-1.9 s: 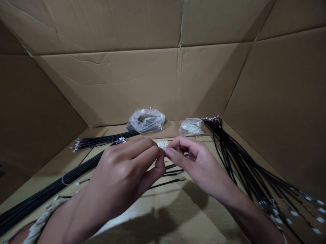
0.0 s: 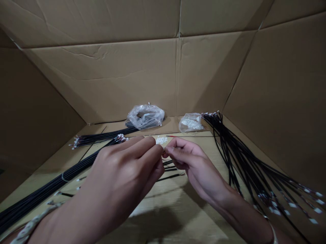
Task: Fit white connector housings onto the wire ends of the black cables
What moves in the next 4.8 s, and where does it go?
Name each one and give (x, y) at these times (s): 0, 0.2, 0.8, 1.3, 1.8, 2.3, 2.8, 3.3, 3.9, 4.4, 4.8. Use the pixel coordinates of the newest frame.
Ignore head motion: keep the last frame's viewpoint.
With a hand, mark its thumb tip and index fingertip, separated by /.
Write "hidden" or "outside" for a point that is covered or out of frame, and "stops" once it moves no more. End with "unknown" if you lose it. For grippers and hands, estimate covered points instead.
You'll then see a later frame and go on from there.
black cable with colored wire ends: hidden hidden hidden hidden (155, 155) (148, 159) (164, 146) (146, 155) (150, 156) (83, 223) (109, 204)
white connector housing: hidden hidden hidden hidden (168, 149) (167, 151) (168, 142) (167, 147) (167, 146) (171, 147) (174, 148)
left hand: (164, 152)/(157, 167) (165, 155)/(156, 169) (166, 155)/(157, 169) (169, 151)/(159, 161) (166, 150)/(157, 164) (166, 156)/(166, 169) (160, 153)/(166, 149) (163, 150)/(162, 157) (170, 151)/(165, 154) (171, 150)/(172, 148) (171, 151)/(172, 146)
right hand: (162, 145)/(170, 156) (163, 146)/(170, 157) (164, 150)/(170, 157) (164, 147)/(170, 153) (164, 146)/(172, 152) (164, 149)/(168, 157) (165, 139)/(170, 152) (167, 145)/(169, 157) (164, 145)/(172, 155) (168, 143)/(172, 150) (170, 148)/(169, 145)

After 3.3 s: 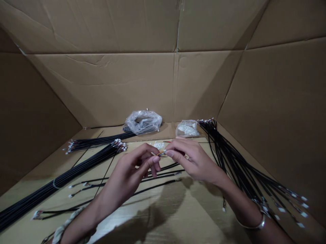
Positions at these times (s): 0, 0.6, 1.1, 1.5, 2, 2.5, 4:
black cable with colored wire ends: (145, 160) (149, 161) (76, 233) (103, 212) (110, 206) (115, 204) (113, 206)
white connector housing: (165, 152) (165, 152) (168, 152) (171, 154) (171, 155) (176, 160) (175, 163)
left hand: (161, 155)/(160, 162) (167, 157)/(162, 159) (168, 156)/(169, 154) (168, 157)/(169, 152) (165, 159)/(165, 154) (168, 164)/(167, 159) (170, 165)/(169, 160)
right hand: (165, 150)/(167, 161) (162, 150)/(170, 160) (166, 148)/(169, 155) (167, 153)/(166, 150) (169, 156)/(168, 157) (174, 156)/(169, 156) (170, 159)/(171, 162)

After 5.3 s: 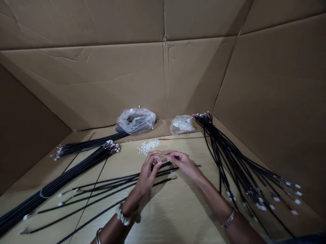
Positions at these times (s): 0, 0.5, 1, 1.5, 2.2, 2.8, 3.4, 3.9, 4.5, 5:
left hand: (162, 161)/(162, 156) (158, 158)/(158, 153) (162, 162)/(161, 156) (158, 160)/(157, 154) (156, 159)/(153, 151) (155, 159)/(153, 150) (159, 162)/(157, 156) (159, 162)/(158, 157) (160, 165)/(160, 162) (158, 165)/(158, 163)

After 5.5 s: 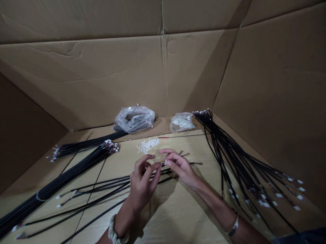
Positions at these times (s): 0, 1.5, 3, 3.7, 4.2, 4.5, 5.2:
black cable with colored wire ends: (108, 211) (107, 210) (108, 210) (134, 146) (123, 152) (116, 157) (119, 160)
white connector housing: (165, 163) (166, 166) (167, 171) (156, 141) (156, 150) (156, 150) (157, 156)
left hand: (158, 166)/(158, 164) (159, 168)/(161, 167) (161, 171)/(162, 171) (141, 145)/(146, 145) unknown
right hand: (166, 161)/(166, 165) (164, 167)/(169, 171) (166, 173)/(167, 171) (152, 140)/(159, 147) (149, 148)/(158, 159) (149, 149)/(160, 159) (151, 156)/(166, 164)

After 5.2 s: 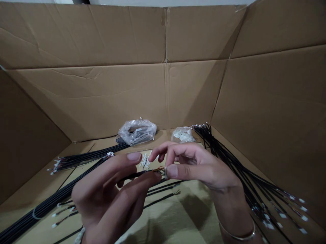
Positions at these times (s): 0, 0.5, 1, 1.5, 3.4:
black cable with colored wire ends: (133, 176) (131, 175) (139, 166) (128, 170) (118, 183)
white connector housing: (166, 173) (164, 171) (163, 165) (156, 159) (161, 162)
left hand: (145, 174)/(161, 172) (146, 172)/(157, 172) (144, 169)/(155, 170) (136, 158)/(142, 159) (139, 167)/(152, 172)
right hand: (161, 173)/(173, 180) (160, 171)/(173, 176) (158, 164)/(167, 172) (162, 157)/(162, 153) (155, 165)/(163, 174)

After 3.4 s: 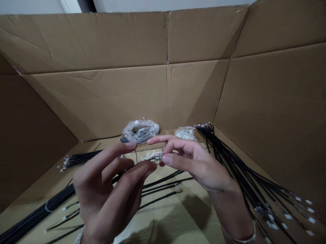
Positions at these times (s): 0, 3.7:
black cable with colored wire ends: (122, 176) (139, 162)
left hand: (142, 163)/(154, 167) (136, 167)/(151, 163)

